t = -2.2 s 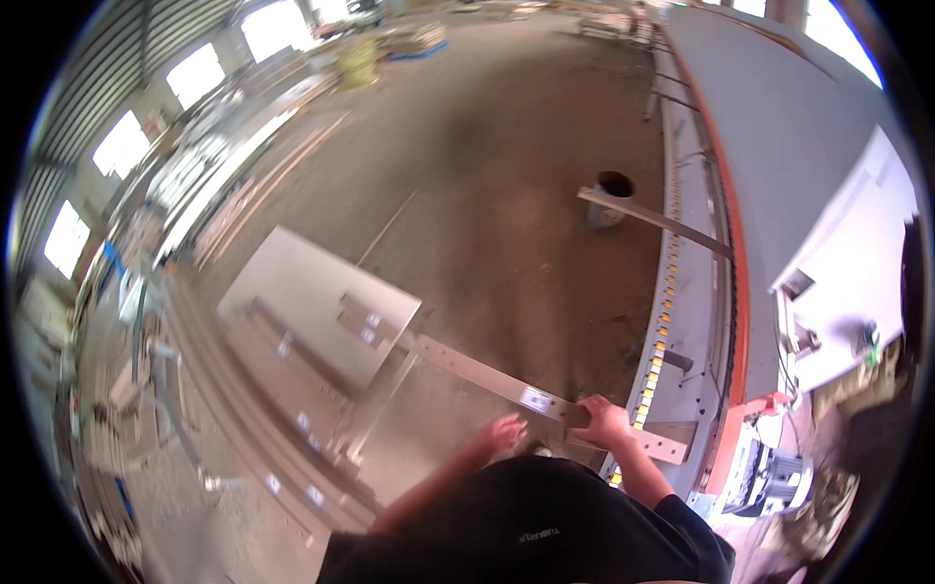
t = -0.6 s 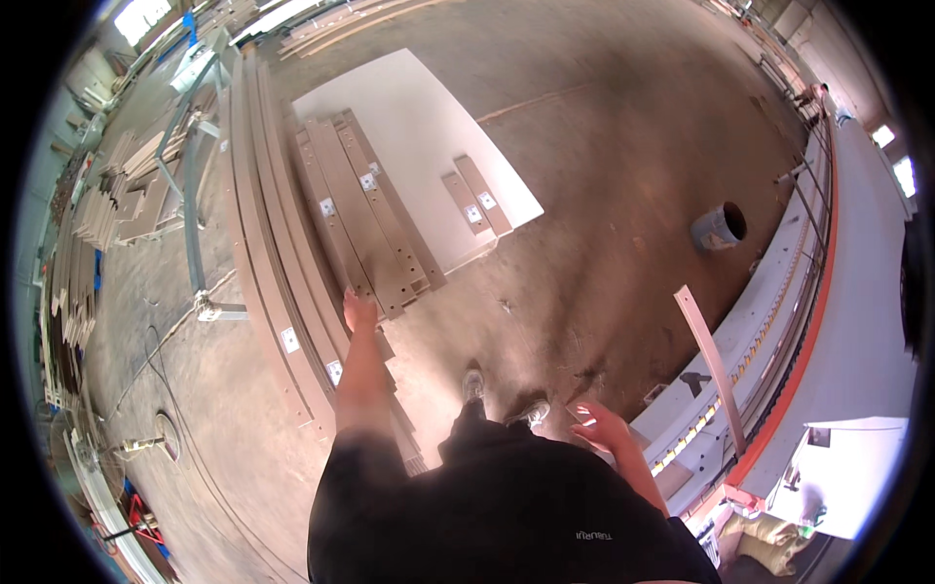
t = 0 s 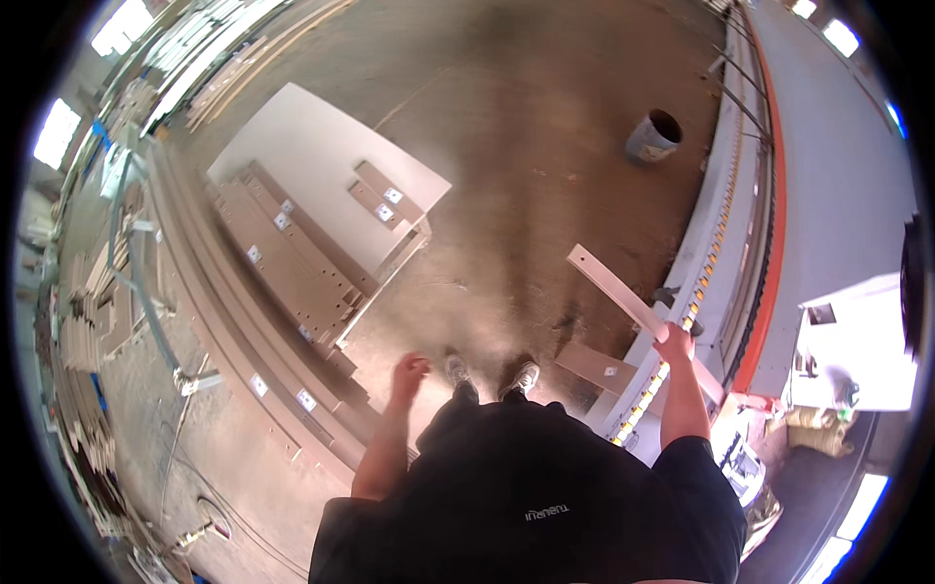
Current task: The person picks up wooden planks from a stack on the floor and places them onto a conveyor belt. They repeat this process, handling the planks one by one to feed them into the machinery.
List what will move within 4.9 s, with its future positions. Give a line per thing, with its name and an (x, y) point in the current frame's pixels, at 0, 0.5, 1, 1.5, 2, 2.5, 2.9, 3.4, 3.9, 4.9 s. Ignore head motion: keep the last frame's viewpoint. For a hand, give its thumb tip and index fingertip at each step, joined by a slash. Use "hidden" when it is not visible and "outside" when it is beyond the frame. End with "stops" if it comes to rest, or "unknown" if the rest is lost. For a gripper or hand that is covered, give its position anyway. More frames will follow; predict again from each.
narrow plain wooden plank: (647, 318) (527, 345) (421, 316) (287, 280) (253, 266) (257, 269) stops
narrow wooden plank with white label: hidden (724, 127) (724, 127) (724, 127) (724, 127) (724, 127) (724, 127) (724, 127) (724, 127) (718, 345)
left hand: (423, 361)/(424, 353) (506, 332)/(517, 336) (402, 311)/(405, 308) (365, 335)/(338, 336) (316, 322)/(291, 322) (334, 331)/(308, 331) (332, 329)/(308, 324) (396, 332)/(393, 327) (448, 375)/(448, 367) (453, 390)/(450, 387)
right hand: (656, 346)/(673, 320) (545, 372)/(549, 341) (552, 373)/(554, 341) (520, 383)/(516, 353) (538, 387)/(537, 363) (536, 388)/(536, 366) (537, 394)/(538, 371) (553, 392)/(557, 374) (625, 362)/(630, 349) (684, 364)/(692, 349)

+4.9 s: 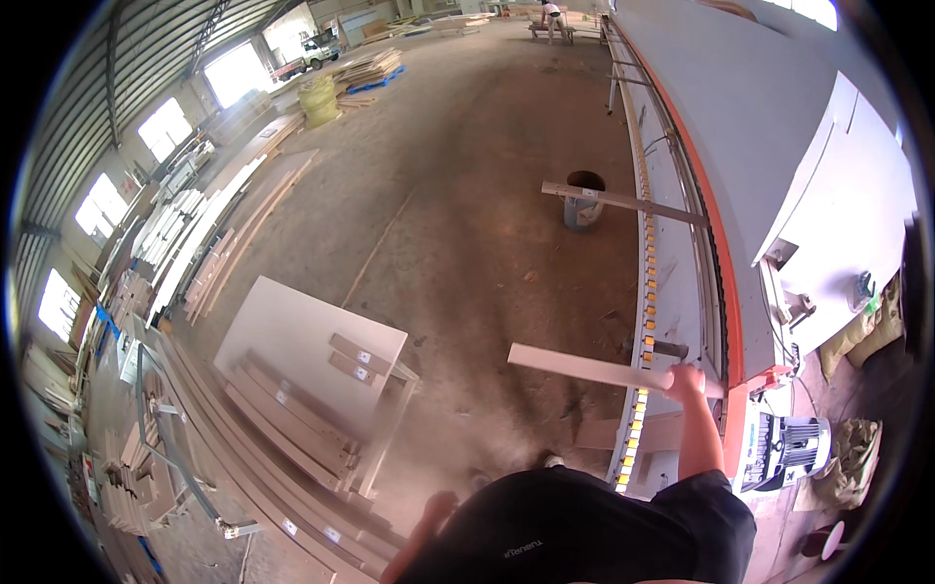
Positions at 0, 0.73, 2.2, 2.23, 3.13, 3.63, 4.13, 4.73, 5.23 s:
narrow wooden plank with white label: (617, 374) (421, 442) (281, 429) stops
narrow drilled wooden plank with white label: (627, 201) (627, 201) (600, 365) (600, 369) (436, 443) (357, 448) (313, 440) (294, 418) (295, 413)
left hand: (459, 500)/(457, 498) (422, 431)/(434, 429) (367, 474)/(372, 467) (373, 471)/(377, 465) (430, 434)/(443, 434) (427, 449)/(437, 446) (392, 475)/(396, 473) (349, 469)/(357, 467) (445, 497)/(445, 499)
right hand: (667, 393)/(670, 375) (572, 452)/(568, 424) (610, 385)/(626, 351) (616, 387)/(630, 354) (581, 461)/(579, 432) (496, 477)/(482, 450) (515, 474)/(507, 450) (549, 473)/(548, 453) (550, 469)/(545, 463)

